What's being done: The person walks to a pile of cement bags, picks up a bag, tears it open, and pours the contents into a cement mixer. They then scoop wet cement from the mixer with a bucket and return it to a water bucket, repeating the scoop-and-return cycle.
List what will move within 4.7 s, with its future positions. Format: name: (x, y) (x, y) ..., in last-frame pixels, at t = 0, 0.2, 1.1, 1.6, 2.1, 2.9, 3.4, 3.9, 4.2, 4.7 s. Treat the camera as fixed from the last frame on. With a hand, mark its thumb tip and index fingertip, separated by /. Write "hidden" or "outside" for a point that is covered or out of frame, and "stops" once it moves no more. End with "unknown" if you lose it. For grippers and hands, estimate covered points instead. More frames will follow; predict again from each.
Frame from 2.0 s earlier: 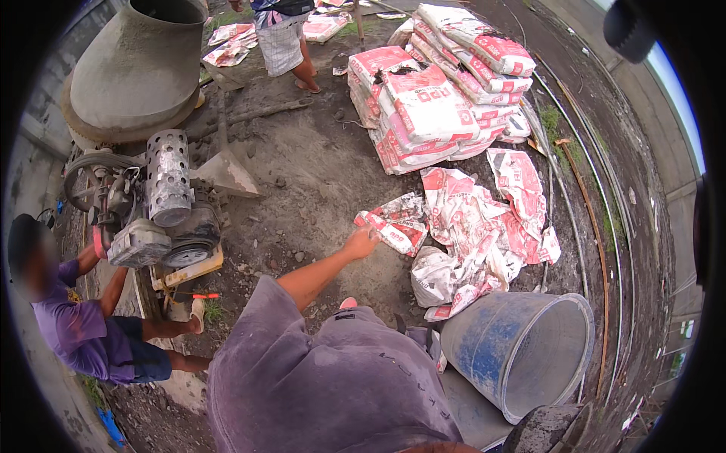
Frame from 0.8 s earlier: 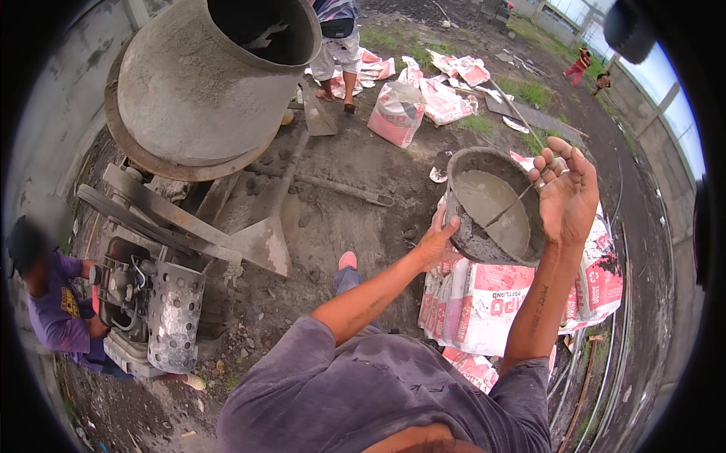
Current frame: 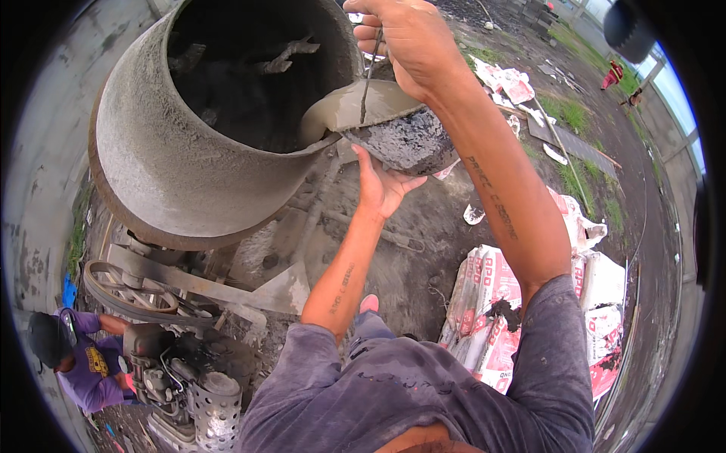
black bucket with wire handle: (391, 127) (387, 122) (387, 98) (390, 91) (398, 86) (360, 93) (501, 284) outside outside hidden
left hand: (352, 146)/(388, 143) (348, 144)/(382, 145) (348, 145)/(388, 148) (351, 148)/(397, 142) (354, 151)/(402, 132) (341, 141)/(376, 120) (442, 266)/(426, 244) (464, 363)/(458, 353) (471, 427)/(472, 419) outside
right hand: (362, 2)/(354, 7) (341, 5)/(333, 13) (293, 28)/(298, 38) (274, 47)/(283, 54) (261, 83)/(271, 63) (326, 59)/(335, 38) (507, 281)/(521, 276) outside outside unknown

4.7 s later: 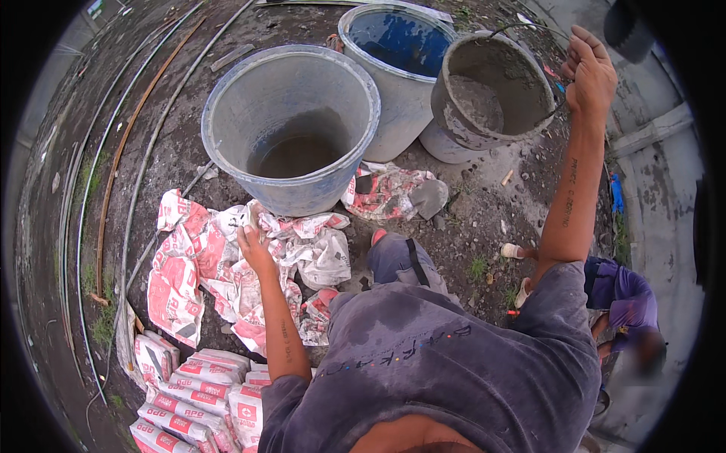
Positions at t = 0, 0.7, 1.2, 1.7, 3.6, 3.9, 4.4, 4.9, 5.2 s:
black bucket with wire handle: (493, 91) (399, 74) (397, 122) (391, 120) hidden (292, 229) outside outside outside
left hand: (247, 230)/(242, 227) (270, 215)/(243, 227) (267, 228)/(245, 246) (271, 220)/(251, 241) (348, 331)/(343, 342) (343, 361)/(338, 369) (341, 449)/(334, 440) outside outside
right hand: (572, 35)/(571, 26) (393, 67)/(392, 68) (356, 133)/(355, 137) (357, 125)/(357, 126) unknown

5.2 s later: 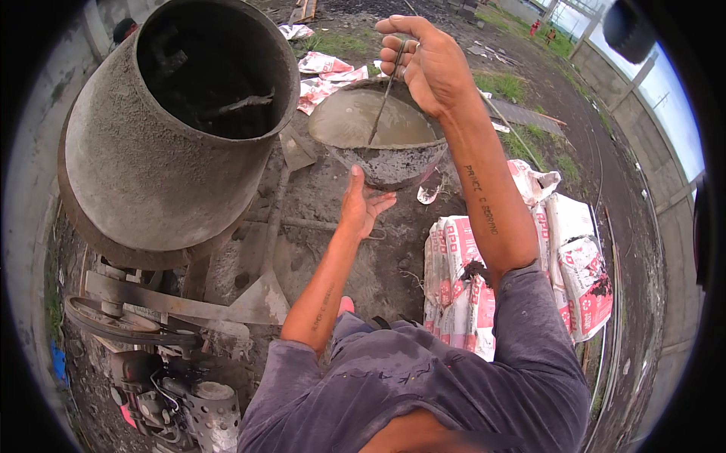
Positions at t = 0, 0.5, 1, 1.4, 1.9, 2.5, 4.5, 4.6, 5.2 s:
black bucket with wire handle: (380, 134) (333, 97) (313, 85) (319, 62) (520, 262) outside hidden hidden hidden
left hand: (353, 170)/(366, 173) (317, 129)/(351, 133) (301, 129)/(346, 121) (322, 121)/(348, 101) (443, 254)/(425, 235) outside outside outside unknown
right hand: (401, 23)/(386, 30) (279, 4)/(281, 10) (221, 49)/(230, 51) (222, 67)/(233, 55) (517, 250)/(525, 232) outside outside outside (470, 437)/(469, 432)

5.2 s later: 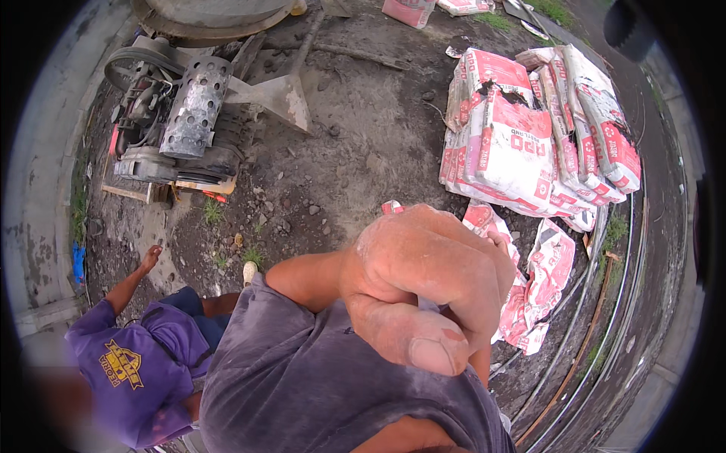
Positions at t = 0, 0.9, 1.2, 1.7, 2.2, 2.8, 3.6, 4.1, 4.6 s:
left hand: (446, 370)/(452, 350) (531, 111)/(520, 117) (404, 210)/(399, 218) (401, 220)/(398, 226) (467, 181)/(462, 185) (446, 182)/(441, 188) (454, 168)/(460, 179) (468, 149)/(471, 164) (469, 152)/(457, 168)
right hand: (487, 240)/(486, 235) (506, 218)/(506, 219) (483, 175)/(480, 176) (502, 215)/(502, 219) (507, 223)/(504, 227) (526, 225)/(522, 229) (539, 217)/(529, 213) (548, 213)/(538, 210) (531, 204)/(521, 214)

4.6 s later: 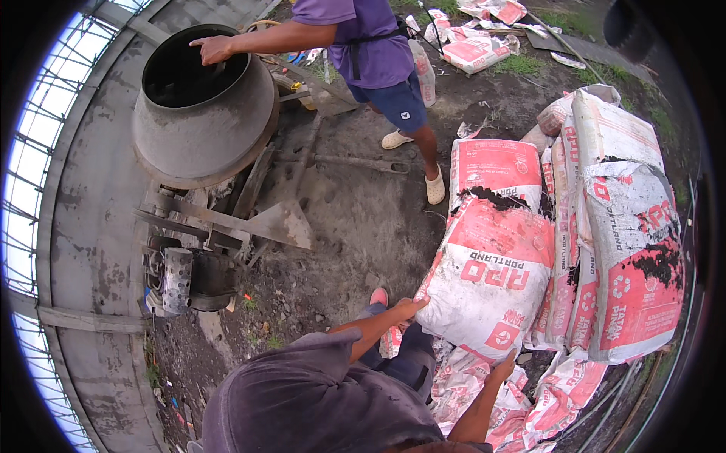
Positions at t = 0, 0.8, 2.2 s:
left hand: (428, 298)/(420, 311) (356, 308)/(357, 304) outside
right hand: (514, 350)/(506, 355) (463, 358)/(475, 360) (286, 357)/(289, 353)

